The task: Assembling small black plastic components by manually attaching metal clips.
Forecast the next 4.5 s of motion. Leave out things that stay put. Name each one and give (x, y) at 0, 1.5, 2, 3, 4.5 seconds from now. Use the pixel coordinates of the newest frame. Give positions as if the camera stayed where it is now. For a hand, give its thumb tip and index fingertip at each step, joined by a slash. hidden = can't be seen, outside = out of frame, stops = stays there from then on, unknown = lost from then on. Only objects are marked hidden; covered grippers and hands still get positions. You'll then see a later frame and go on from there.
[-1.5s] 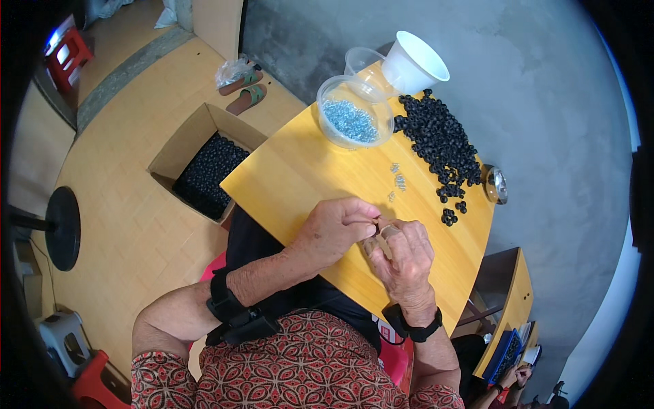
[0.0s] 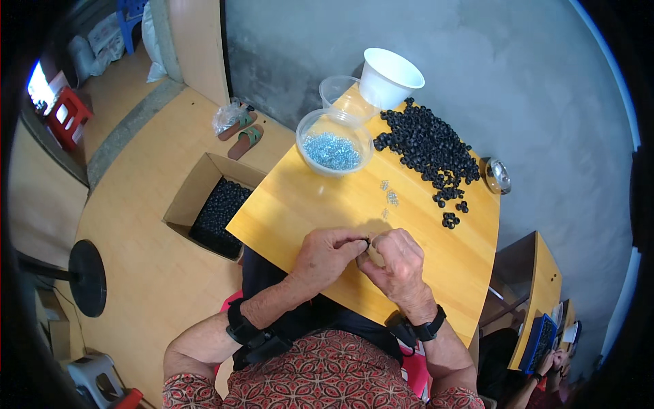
right hand: (366, 254)/(374, 246) (390, 254)/(384, 246) (391, 249)/(396, 246) (380, 254)/(385, 247) (374, 253)/(387, 249)

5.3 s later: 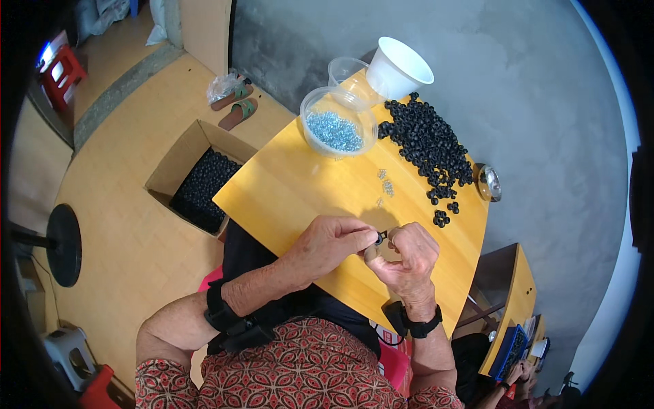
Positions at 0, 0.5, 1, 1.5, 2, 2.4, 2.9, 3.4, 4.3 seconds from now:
left hand: (370, 239)/(374, 236) (370, 237)/(371, 236) (371, 216)/(384, 208) (365, 242)/(370, 229) (368, 246)/(372, 236) stops
right hand: (376, 243)/(390, 246) (369, 243)/(384, 250) (334, 250)/(349, 242) (370, 241)/(386, 241) (376, 253)/(388, 242) (386, 251)/(390, 245) (391, 250)/(399, 245) (386, 253)/(391, 247) (384, 251)/(388, 241)

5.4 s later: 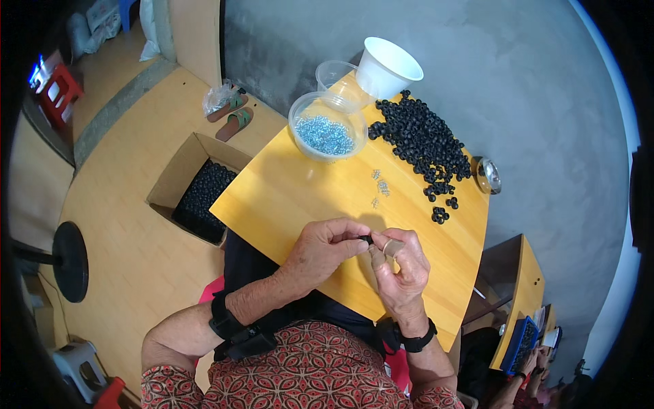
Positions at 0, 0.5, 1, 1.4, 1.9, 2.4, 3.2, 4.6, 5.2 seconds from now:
black plastic ring-shaped housing: (364, 239) (364, 235) (365, 234) (362, 234) (364, 233) (365, 238) (344, 240) (414, 241) (430, 260)
small black plastic plunger: (371, 240) (371, 234) (377, 233) (382, 232) (388, 230) (394, 240) (430, 182) stops
left hand: (362, 245)/(366, 237) (362, 240)/(368, 234) (360, 238)/(365, 231) (358, 238)/(363, 231) (363, 238)/(367, 228) (365, 244)/(369, 234) (342, 246)/(348, 234) (412, 248)/(418, 238) (428, 264)/(432, 255)
right hand: (374, 249)/(377, 237) (369, 250)/(379, 228) (363, 247)/(375, 237) (363, 248)/(375, 244) (390, 241)/(393, 235) (395, 245)/(399, 242) (443, 216)/(443, 217) (433, 259)/(440, 249) (444, 266)/(448, 254)

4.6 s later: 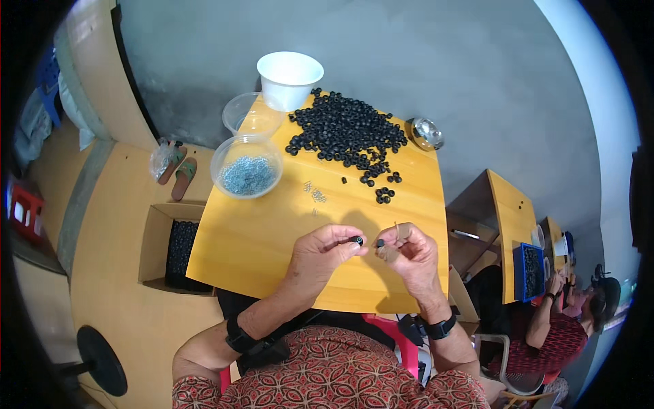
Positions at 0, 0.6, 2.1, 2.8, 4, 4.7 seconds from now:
black plastic ring-shaped housing: (356, 240) (381, 248) (376, 252) (374, 251) (367, 248) (367, 250)
small black plastic plunger: (380, 243) (396, 242) (382, 250) (379, 248) hidden hidden
left hand: (355, 247)/(359, 235) (380, 253)/(382, 242) (374, 257)/(375, 247) (373, 255)/(376, 247) (366, 253)/(367, 248) (365, 256)/(366, 252)
right hand: (381, 248)/(383, 238) (396, 249)/(397, 236) (386, 256)/(383, 244) (380, 259)/(383, 241) (373, 254)/(380, 247) (371, 256)/(379, 252)

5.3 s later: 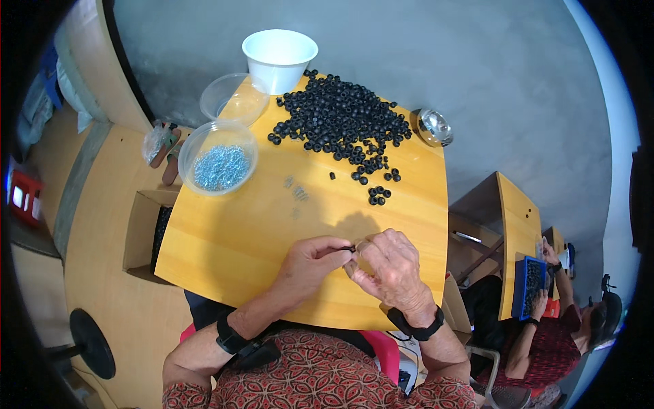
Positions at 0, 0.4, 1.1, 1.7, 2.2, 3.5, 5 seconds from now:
black plastic ring-shaped housing: (346, 249) (333, 257) (342, 248) stops
small black plastic plunger: (353, 248) (341, 258) (348, 248) (348, 250) (355, 248) (348, 251) hidden
left hand: (346, 255)/(350, 246) (331, 261)/(334, 253) (341, 254)/(346, 245) (336, 249)/(342, 246) (340, 255)/(344, 246) (342, 256)/(346, 246) (338, 257)/(343, 252)
right hand: (355, 260)/(363, 254) (351, 267)/(349, 255) (355, 256)/(359, 252) (350, 259)/(352, 250) (362, 254)/(364, 249) (349, 263)/(353, 248) (343, 262)/(352, 257)

